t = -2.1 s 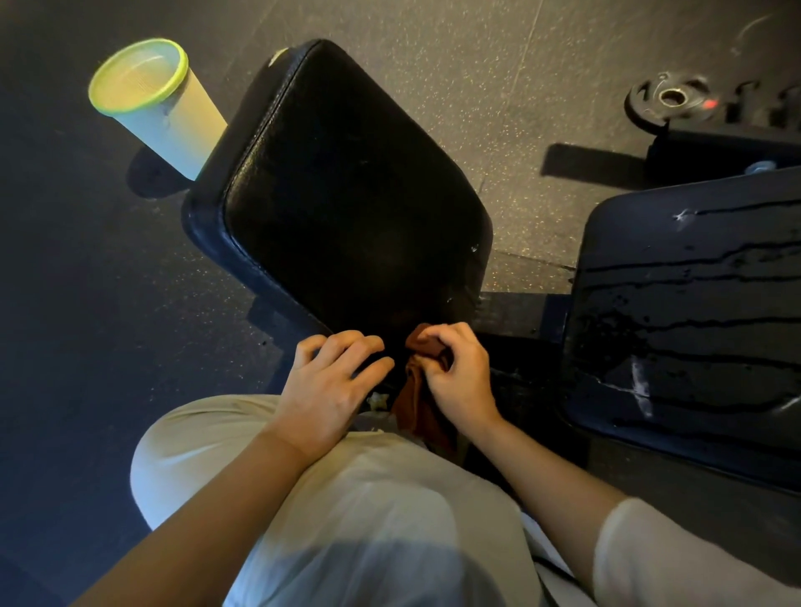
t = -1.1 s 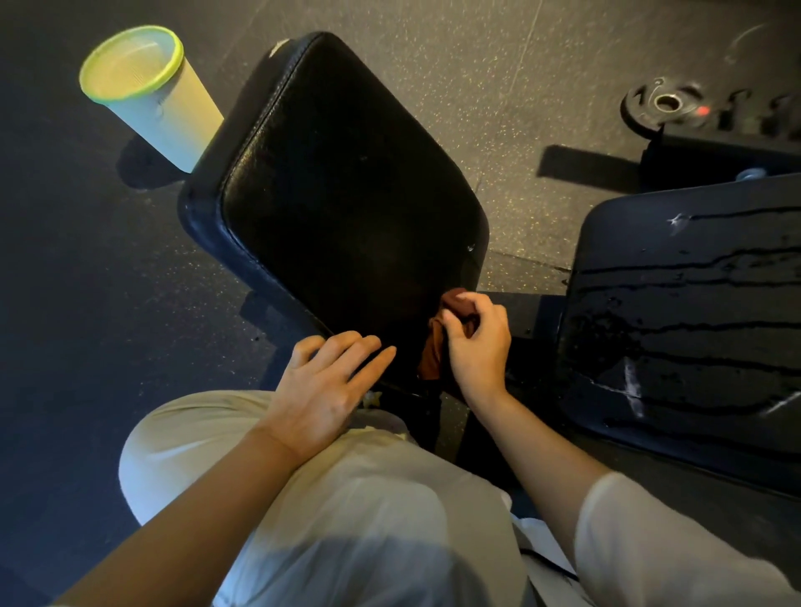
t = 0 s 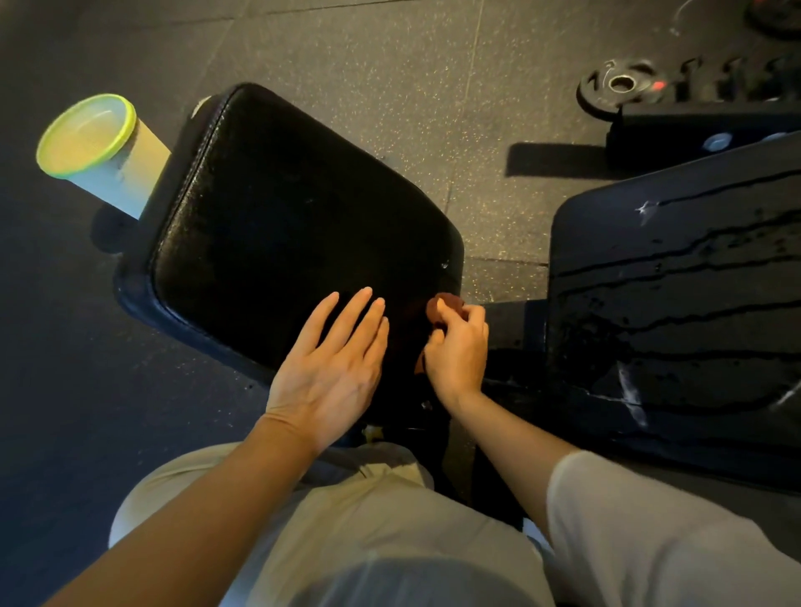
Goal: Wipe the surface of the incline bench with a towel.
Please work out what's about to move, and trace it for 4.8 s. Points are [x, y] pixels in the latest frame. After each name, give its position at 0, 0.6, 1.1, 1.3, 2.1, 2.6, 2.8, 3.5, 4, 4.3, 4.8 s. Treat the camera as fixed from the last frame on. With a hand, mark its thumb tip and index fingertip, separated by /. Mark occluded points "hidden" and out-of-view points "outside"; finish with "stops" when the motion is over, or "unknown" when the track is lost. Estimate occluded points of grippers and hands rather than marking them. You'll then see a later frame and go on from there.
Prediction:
reddish-brown towel: [441, 315] [417, 285] [451, 255] [443, 266] [440, 279] [442, 274] [455, 261] [455, 224] [439, 335] [440, 361] [430, 396]
left hand: [370, 360]/[373, 314] [373, 355]/[379, 302] [396, 301]/[412, 240] [397, 302]/[412, 240] [401, 300]/[414, 242] [398, 300]/[414, 244] [401, 304]/[414, 245] [403, 306]/[418, 244] [379, 412]/[400, 362] [333, 456]/[350, 413] [316, 460]/[366, 396]
right hand: [443, 329]/[439, 301] [412, 308]/[404, 275] [455, 265]/[453, 246] [434, 271]/[434, 257] [426, 284]/[427, 268] [436, 285]/[435, 262] [460, 262]/[457, 253] [454, 230]/[449, 216] [448, 335]/[447, 317] [440, 370]/[443, 347] [435, 421]/[426, 402]

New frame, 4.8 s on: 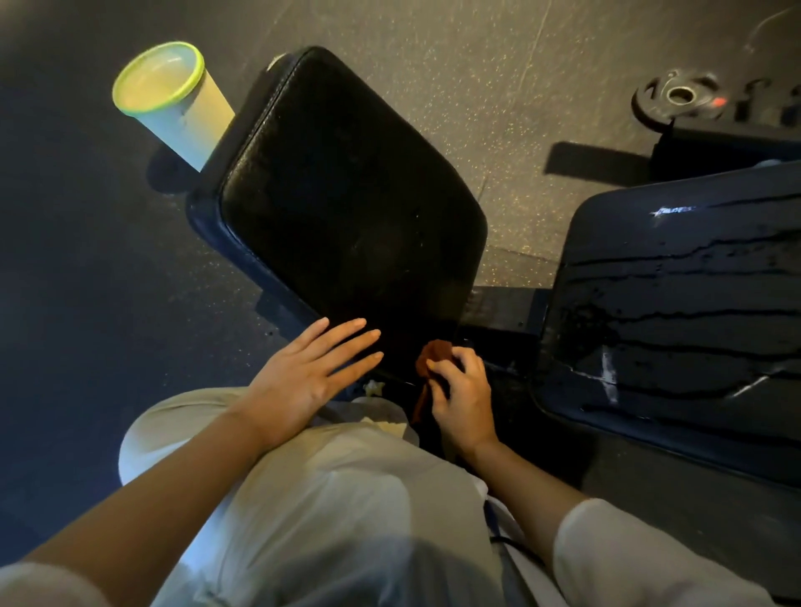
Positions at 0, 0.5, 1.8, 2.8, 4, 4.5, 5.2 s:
reddish-brown towel: [432, 359] [405, 360] [410, 371] [453, 360] [364, 215] [430, 264] [345, 298]
left hand: [323, 392]/[375, 344] [317, 387]/[376, 344] [342, 386]/[385, 340] [349, 389]/[384, 341] [365, 313]/[363, 275] [374, 335]/[376, 297] [294, 363]/[310, 317]
right hand: [432, 381]/[427, 363] [413, 383]/[414, 369] [413, 379]/[416, 343] [427, 365]/[425, 356] [381, 255]/[370, 199] [434, 292]/[447, 251] [381, 326]/[348, 296]

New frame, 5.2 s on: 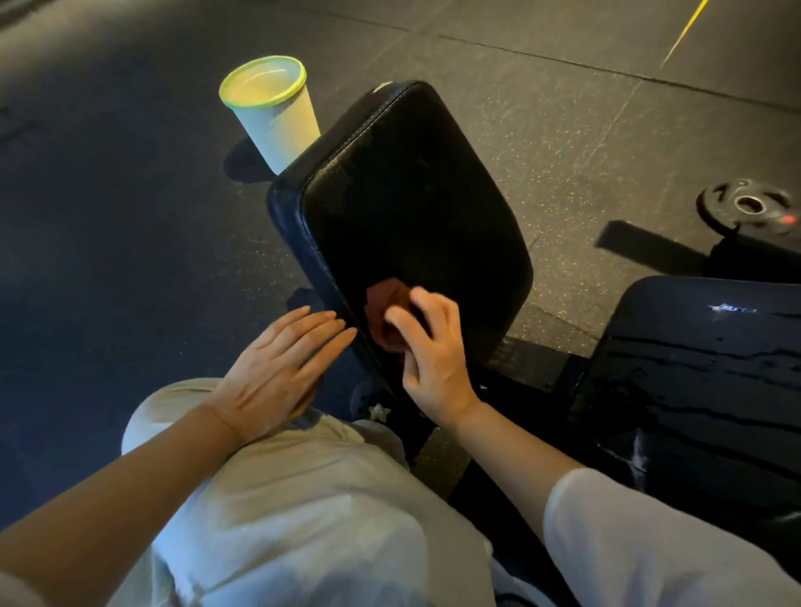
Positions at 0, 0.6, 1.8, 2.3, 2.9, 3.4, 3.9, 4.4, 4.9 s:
reddish-brown towel: [387, 312] [422, 389] [453, 424] [413, 148] [494, 185] outside [668, 438] [657, 416] [599, 407]
left hand: [321, 361]/[349, 320] [317, 384]/[357, 355] [329, 395]/[372, 364] [372, 218]/[388, 175] [373, 147]/[386, 142] [667, 276]/[748, 233] [582, 405]/[620, 358] [573, 412]/[610, 367] [571, 401]/[611, 366]
right hand: [414, 348]/[390, 310] [440, 426]/[420, 386] [466, 451]/[458, 420] [405, 202]/[401, 164] [485, 210]/[487, 177] [795, 293]/[798, 226] [673, 500]/[683, 450] [660, 467]/[680, 427] [619, 487]/[617, 413]

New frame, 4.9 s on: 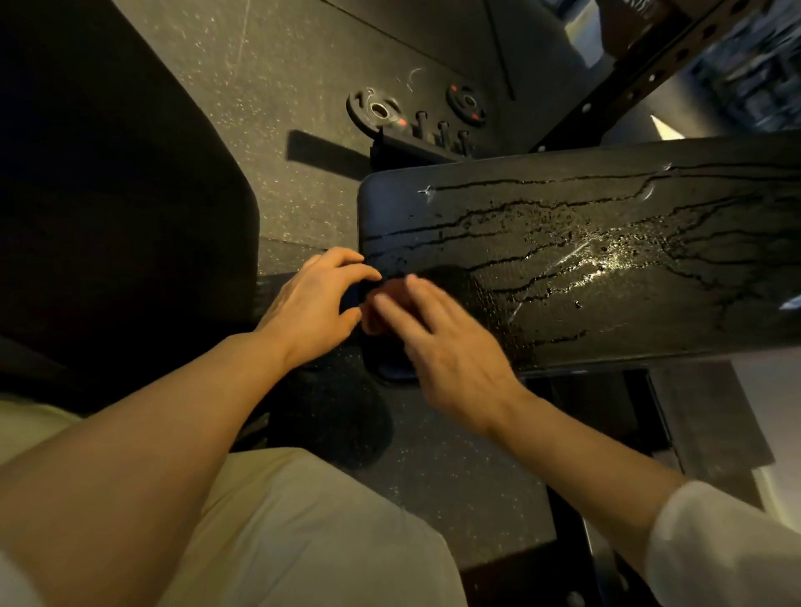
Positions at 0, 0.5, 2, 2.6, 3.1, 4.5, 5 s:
reddish-brown towel: [386, 305] [385, 355] [387, 172] [351, 184] [415, 170] [377, 202] [380, 248]
left hand: [360, 312]/[378, 266] [368, 313]/[372, 260] [382, 297]/[357, 229] [375, 298]/[361, 246] [382, 294]/[371, 232] [383, 312]/[377, 245] [384, 329]/[379, 269]
right hand: [422, 359]/[400, 303] [452, 418]/[405, 374] [396, 208]/[393, 186] [353, 221]/[344, 196] [414, 218]/[416, 194] [390, 244]/[380, 214] [396, 301]/[383, 249]

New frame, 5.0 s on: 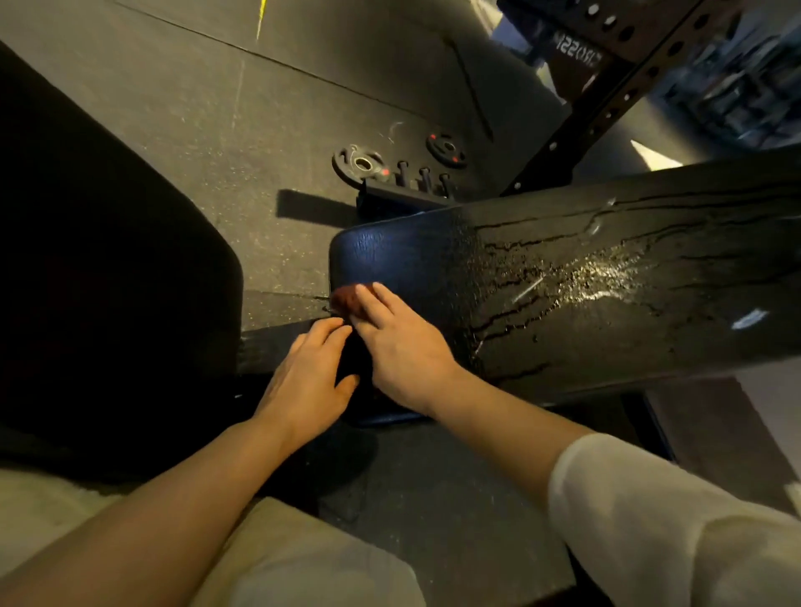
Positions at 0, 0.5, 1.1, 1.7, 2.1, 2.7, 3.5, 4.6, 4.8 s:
reddish-brown towel: [347, 300] [341, 326] [383, 352] [451, 364] [496, 331] [481, 287] [454, 256] [533, 182] [506, 192]
left hand: [355, 376]/[348, 319] [337, 402]/[335, 347] [339, 413]/[334, 354] [409, 404]/[414, 356] [445, 367]/[446, 319] [436, 360]/[432, 311] [441, 321]/[438, 273] [457, 286]/[456, 233] [478, 292]/[480, 234]
right hand: [364, 348]/[350, 300] [340, 381]/[340, 330] [399, 415]/[402, 376] [486, 424]/[469, 385] [529, 379]/[512, 345] [503, 327]/[492, 293] [478, 301]/[467, 261] [525, 222]/[525, 193] [522, 232]/[511, 192]

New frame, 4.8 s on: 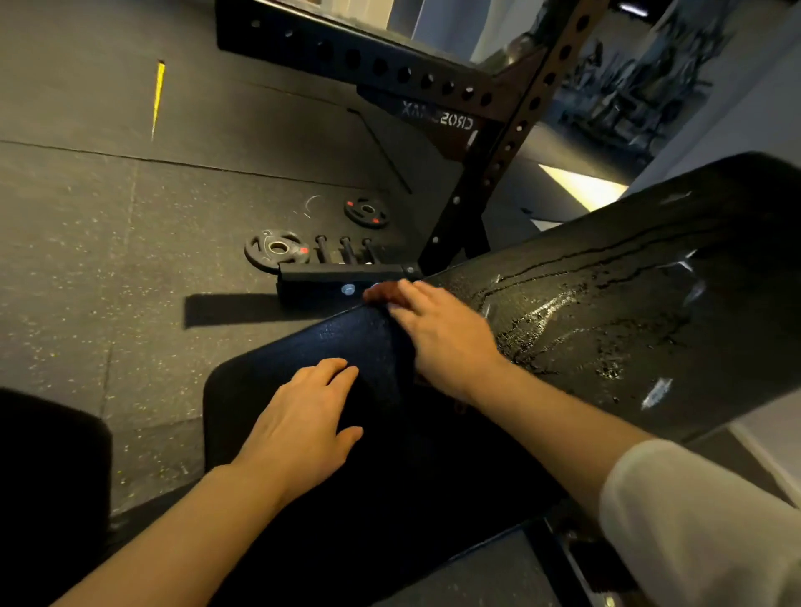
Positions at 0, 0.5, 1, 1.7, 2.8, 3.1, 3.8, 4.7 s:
reddish-brown towel: [384, 293] [464, 260] [486, 259] [458, 355] [505, 481] [613, 398] [576, 380] [596, 408]
left hand: [371, 419]/[364, 346] [402, 412]/[404, 338] [416, 398]/[415, 331] [381, 440]/[390, 369] [418, 527]/[422, 444] [457, 507]/[471, 433] [562, 453]/[576, 375] [571, 446]/[572, 370]
right hand: [410, 333]/[391, 290] [479, 300]/[470, 264] [487, 297]/[487, 262] [485, 420]/[462, 363] [477, 527]/[465, 454] [621, 471]/[609, 398] [579, 468]/[576, 410] [629, 500]/[603, 436]

